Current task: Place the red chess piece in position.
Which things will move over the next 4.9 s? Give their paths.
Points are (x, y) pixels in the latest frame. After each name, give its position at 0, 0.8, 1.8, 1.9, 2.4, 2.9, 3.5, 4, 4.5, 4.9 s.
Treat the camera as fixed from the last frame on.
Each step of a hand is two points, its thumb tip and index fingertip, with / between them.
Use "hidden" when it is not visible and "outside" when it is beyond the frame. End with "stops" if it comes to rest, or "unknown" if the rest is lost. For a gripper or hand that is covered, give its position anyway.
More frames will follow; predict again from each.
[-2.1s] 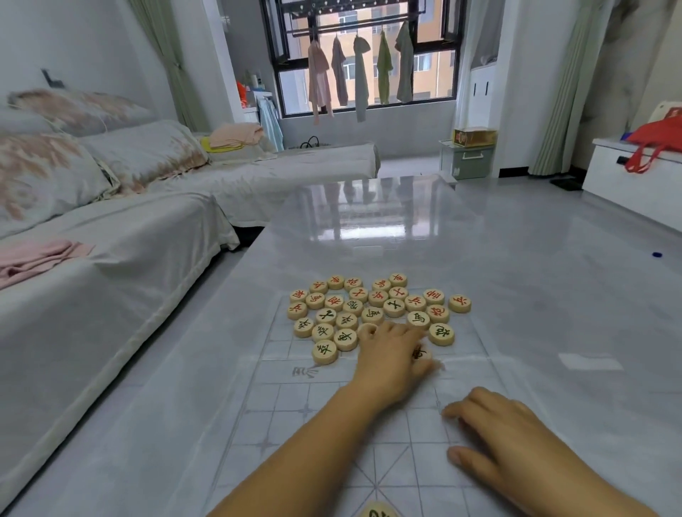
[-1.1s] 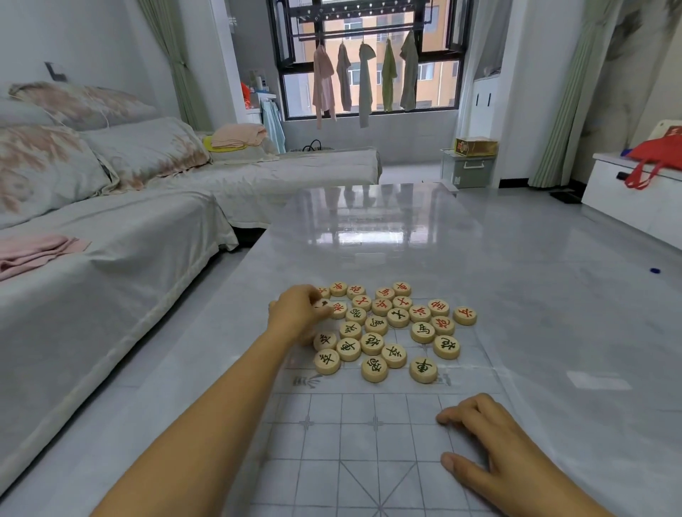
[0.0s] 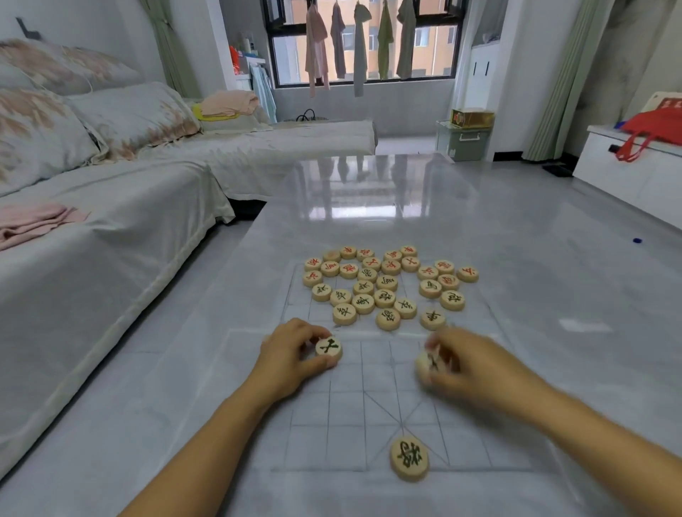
black advisor chess piece (士): (328, 349) (360, 456) stops
black advisor chess piece (士): (430, 365) (450, 446) (452, 454) stops
black chariot chess piece (車): (363, 303) (363, 303) (363, 303) (363, 303) (363, 303) (363, 303) (363, 303) (355, 320) (334, 332) (331, 330)
black soldier chess piece (卒): (344, 313) (344, 313) (344, 313) (344, 313) (344, 313) (344, 313) (343, 308) (330, 315) (315, 323) (311, 321)
black cannon chess piece (炮): (452, 300) (452, 300) (452, 300) (452, 300) (452, 300) (452, 299) (453, 303) (452, 303) (455, 314) (456, 314)
left hand: (341, 358)/(333, 335) (370, 492)/(370, 432) outside/(374, 414) outside/(373, 421) (347, 444)/(340, 386) (336, 444)/(335, 408) (357, 302)/(353, 282) (361, 322)/(358, 300) (351, 342)/(326, 302) (340, 336)/(312, 295)
right hand: (415, 374)/(419, 347) (440, 469)/(438, 430) (442, 477)/(436, 424) (444, 455)/(439, 425) (481, 365)/(478, 348) (459, 307)/(455, 283) (460, 311)/(460, 287) (457, 314)/(452, 287) (451, 316)/(448, 300) (453, 314)/(448, 298)

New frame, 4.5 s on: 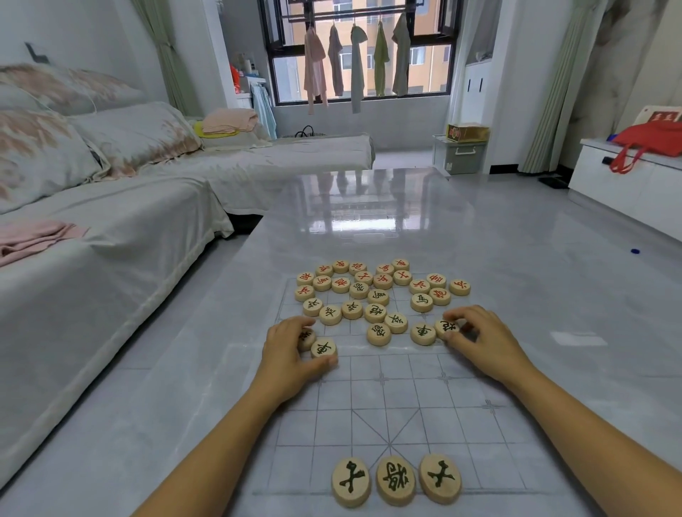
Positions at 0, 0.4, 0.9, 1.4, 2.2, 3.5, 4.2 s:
black horse chess piece (馬): (422, 302) (422, 302) (420, 300) (417, 320) stops
left hand: (341, 358)/(317, 317) (330, 352)/(303, 310) (331, 352)/(302, 305) (338, 362)/(331, 326) (339, 357)/(329, 327) (324, 348)/(321, 320) (280, 335)/(285, 318)
right hand: (442, 331)/(440, 315) (444, 329)/(440, 312) (430, 304)/(422, 292) (433, 314)/(421, 311) (444, 335)/(446, 309) (437, 348)/(436, 309) (434, 345)/(436, 320)

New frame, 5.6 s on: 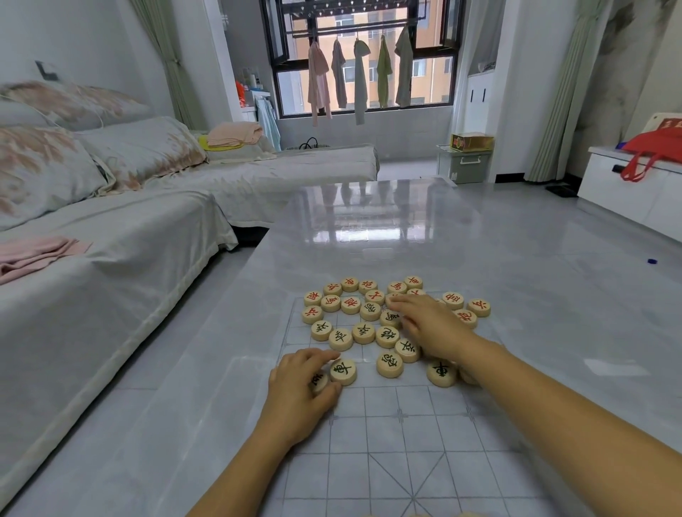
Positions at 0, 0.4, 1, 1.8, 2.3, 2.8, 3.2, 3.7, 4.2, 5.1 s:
black elephant chess piece (象): (390, 365) (390, 365) (390, 384) (332, 424) (329, 436) (319, 492) outside outside outside outside
black elephant chess piece (象): (370, 310) (370, 313) (446, 330) (509, 377) (500, 383) (540, 507) outside outside outside outside
black horse chess piece (馬): (391, 318) (421, 328) (469, 344) hidden hidden (542, 385) stops
left hand: (344, 377)/(342, 346) (382, 408)/(383, 365) (389, 408)/(393, 372) (313, 456)/(333, 417) (310, 464)/(330, 435) outside/(327, 460) outside/(344, 482) outside outside/(331, 500) outside/(336, 506)
right hand: (401, 313)/(384, 298) (383, 316)/(370, 311) (468, 328)/(442, 328) (520, 387)/(500, 358) (488, 374)/(495, 377) (526, 508)/(510, 486) outside/(508, 511) outside outside outside/(498, 508)

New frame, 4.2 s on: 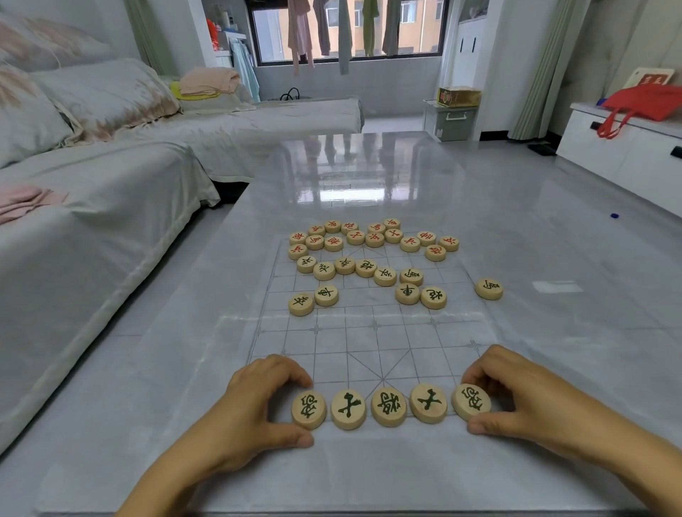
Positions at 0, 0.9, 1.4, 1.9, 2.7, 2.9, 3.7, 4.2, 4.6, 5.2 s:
black horse chess piece (馬): (489, 288) (489, 288) (489, 288) (489, 288) (489, 288) (489, 288) (490, 298) (502, 359) stops
left hand: (312, 442)/(316, 379) (325, 446)/(321, 383) (351, 447)/(339, 390) (298, 443)/(298, 379) (310, 446)/(310, 386) (299, 425)/(302, 366) (285, 370)/(282, 340) (318, 316)/(299, 283) (304, 297)/(299, 274) (296, 268)/(309, 257)
right hand: (460, 423)/(461, 390) (462, 441)/(446, 374) (433, 434)/(409, 388) (467, 434)/(435, 364) (468, 438)/(457, 386) (475, 439)/(455, 374) (485, 303)/(490, 288) (485, 386)/(508, 358) (517, 387)/(483, 323) (484, 382)/(481, 331)

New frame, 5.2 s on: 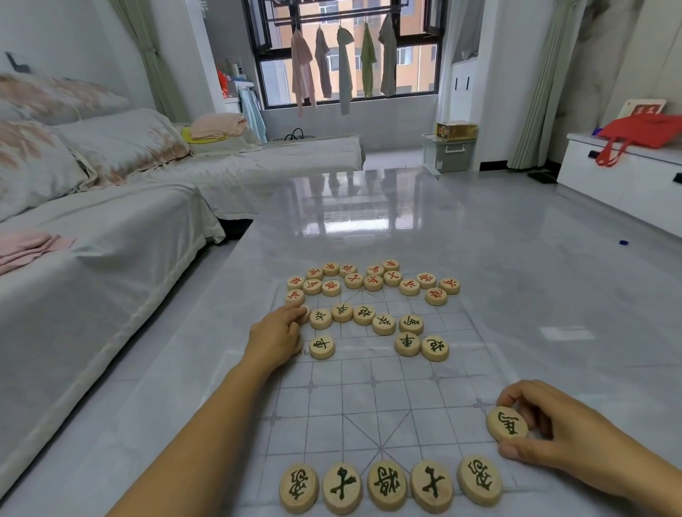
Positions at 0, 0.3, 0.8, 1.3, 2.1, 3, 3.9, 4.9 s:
black horse chess piece (馬): (507, 424) (508, 425) (508, 426) (507, 425) (509, 428) (525, 470) (523, 469) (528, 482)
black horse chess piece (馬): (411, 324) (411, 324) (411, 324) (411, 324) hidden (284, 431) (251, 492) (253, 493)
black chariot chess piece (車): (407, 343) (407, 343) (408, 345) (396, 349) (407, 369) (324, 382) stops
black soldier chess piece (卒): (302, 314) (301, 334) stops
left hand: (291, 317)/(305, 304) (290, 329)/(304, 321) (393, 343)/(412, 327) (408, 360)/(405, 330) (403, 375)/(417, 364) (271, 443)/(299, 422) outside/(252, 455) outside/(263, 455)
right hand: (494, 452)/(488, 393) (502, 465)/(483, 384) (501, 446)/(486, 411) (500, 443)/(488, 407) (504, 448)/(491, 408) outside/(498, 430) outside/(499, 432) outside/(500, 449)

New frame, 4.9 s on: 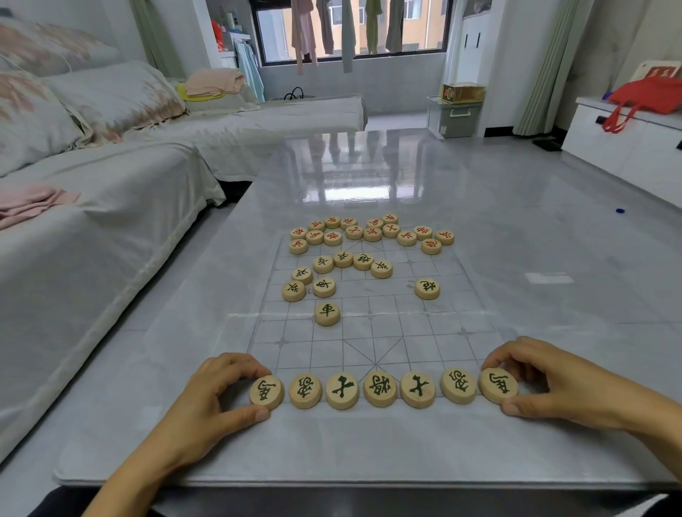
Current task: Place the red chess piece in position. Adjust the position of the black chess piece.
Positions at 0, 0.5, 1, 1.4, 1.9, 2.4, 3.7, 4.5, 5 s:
black chariot chess piece (車): (327, 313) (327, 313) (327, 313) (327, 313) (327, 313) (327, 313) (247, 348) stops
black soldier chess piece (卒): (382, 269) (382, 269) (381, 268) (419, 261) (478, 320) (480, 330) (472, 329) (472, 329) hidden
black soldier chess piece (卒): (343, 259) (343, 259) (343, 259) (343, 259) (343, 259) (343, 259) (343, 259) (358, 272) (338, 269)
left hand: (268, 418)/(275, 364) (254, 401)/(265, 353) (240, 351)/(255, 353) (240, 348)/(254, 354) (243, 349)/(259, 351) (277, 331)/(278, 326) (259, 368)/(258, 328) (257, 365)/(259, 334) (255, 363)/(258, 328)
right hand: (513, 423)/(476, 359) (492, 330)/(484, 322) (393, 271)/(379, 258) (432, 263)/(421, 260) (493, 325)/(471, 310) (482, 341)/(467, 305) (422, 274)/(412, 264) (377, 282)/(355, 267) (346, 274)/(333, 257)

